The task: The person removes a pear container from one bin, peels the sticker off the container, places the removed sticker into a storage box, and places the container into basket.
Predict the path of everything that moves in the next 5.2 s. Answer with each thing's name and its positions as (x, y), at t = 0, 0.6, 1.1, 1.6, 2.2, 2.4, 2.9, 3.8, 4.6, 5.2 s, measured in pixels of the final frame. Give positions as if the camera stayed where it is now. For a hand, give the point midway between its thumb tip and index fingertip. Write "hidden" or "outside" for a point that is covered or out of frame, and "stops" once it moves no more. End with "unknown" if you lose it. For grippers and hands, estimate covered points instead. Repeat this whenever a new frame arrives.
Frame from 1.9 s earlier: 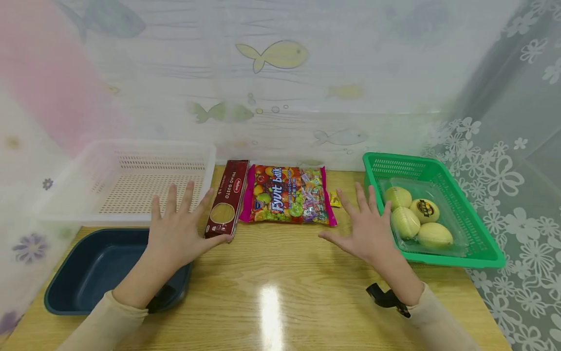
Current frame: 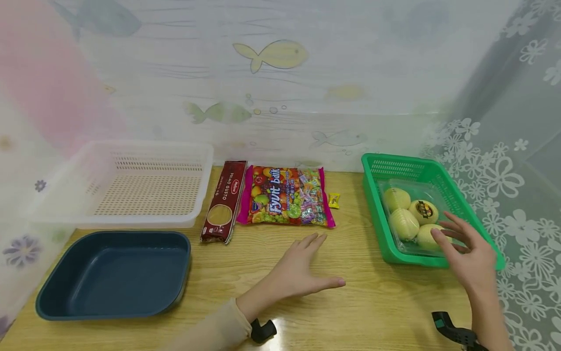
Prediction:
clear plastic container of pears: (421, 218) (421, 218) (421, 218) (421, 218) (421, 218) (421, 218) (416, 217) (410, 207) stops
black and gold sticker: (424, 209) (424, 209) (424, 209) (424, 209) (424, 209) (424, 209) (423, 208) (413, 198) stops
left hand: (332, 254) (360, 253) (377, 238) (388, 234) stops
right hand: (435, 220) (458, 226) (457, 222) (457, 216) (445, 214) (443, 213) (440, 219) (434, 212) (437, 213) (439, 212)

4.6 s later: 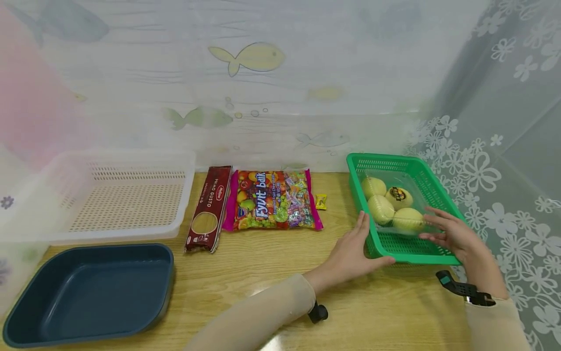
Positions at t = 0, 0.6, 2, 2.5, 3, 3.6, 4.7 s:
clear plastic container of pears: (395, 204) (395, 205) hidden (408, 197) (400, 215) (388, 241) (366, 217)
black and gold sticker: (399, 194) (396, 195) hidden (415, 184) (407, 199) (394, 219) (368, 197)
left hand: (377, 234) (377, 234) (376, 234) (364, 234) (336, 203) (338, 199) (318, 195)

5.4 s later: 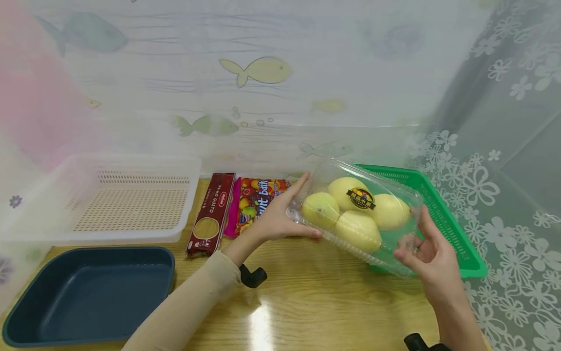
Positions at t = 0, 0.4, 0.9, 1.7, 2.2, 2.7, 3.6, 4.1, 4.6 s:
clear plastic container of pears: (357, 214) (350, 210) (349, 213) (326, 228) (298, 243) (284, 257) (281, 264) stops
black and gold sticker: (360, 199) (355, 192) (354, 197) (330, 213) (301, 229) (286, 244) (283, 254) stops
left hand: (314, 201) (310, 198) (306, 205) (283, 229) (255, 249) (243, 265) (244, 273) stops
right hand: (407, 226) (397, 225) (393, 226) (367, 236) (339, 251) (321, 264) (314, 273) stops

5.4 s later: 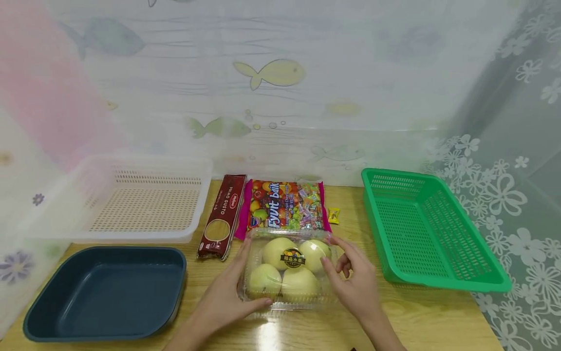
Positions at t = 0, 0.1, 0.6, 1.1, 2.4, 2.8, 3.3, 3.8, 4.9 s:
right hand: (322, 248) (314, 247) (302, 254) (297, 260) (297, 262) (297, 264) (298, 266) (299, 266) (307, 259)

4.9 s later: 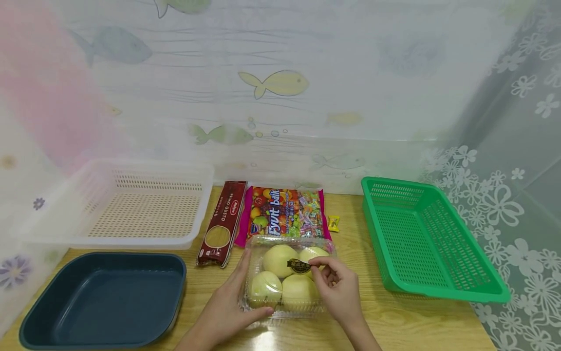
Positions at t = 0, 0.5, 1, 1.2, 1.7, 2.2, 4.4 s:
black and gold sticker: (299, 265) (296, 264) (297, 262) (300, 259) (300, 259) (300, 258) (185, 280)
right hand: (307, 266) (302, 266) (304, 265) (307, 262) (308, 261) (309, 262) (197, 275)

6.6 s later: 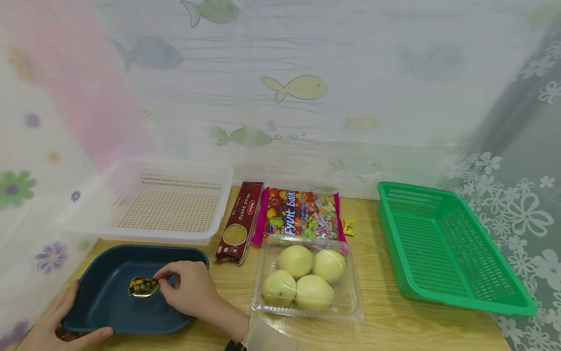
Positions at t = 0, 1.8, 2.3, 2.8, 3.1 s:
black and gold sticker: (144, 287) (139, 289) (167, 305) stops
right hand: (156, 279) (147, 286) (148, 289) (147, 288) (148, 279)

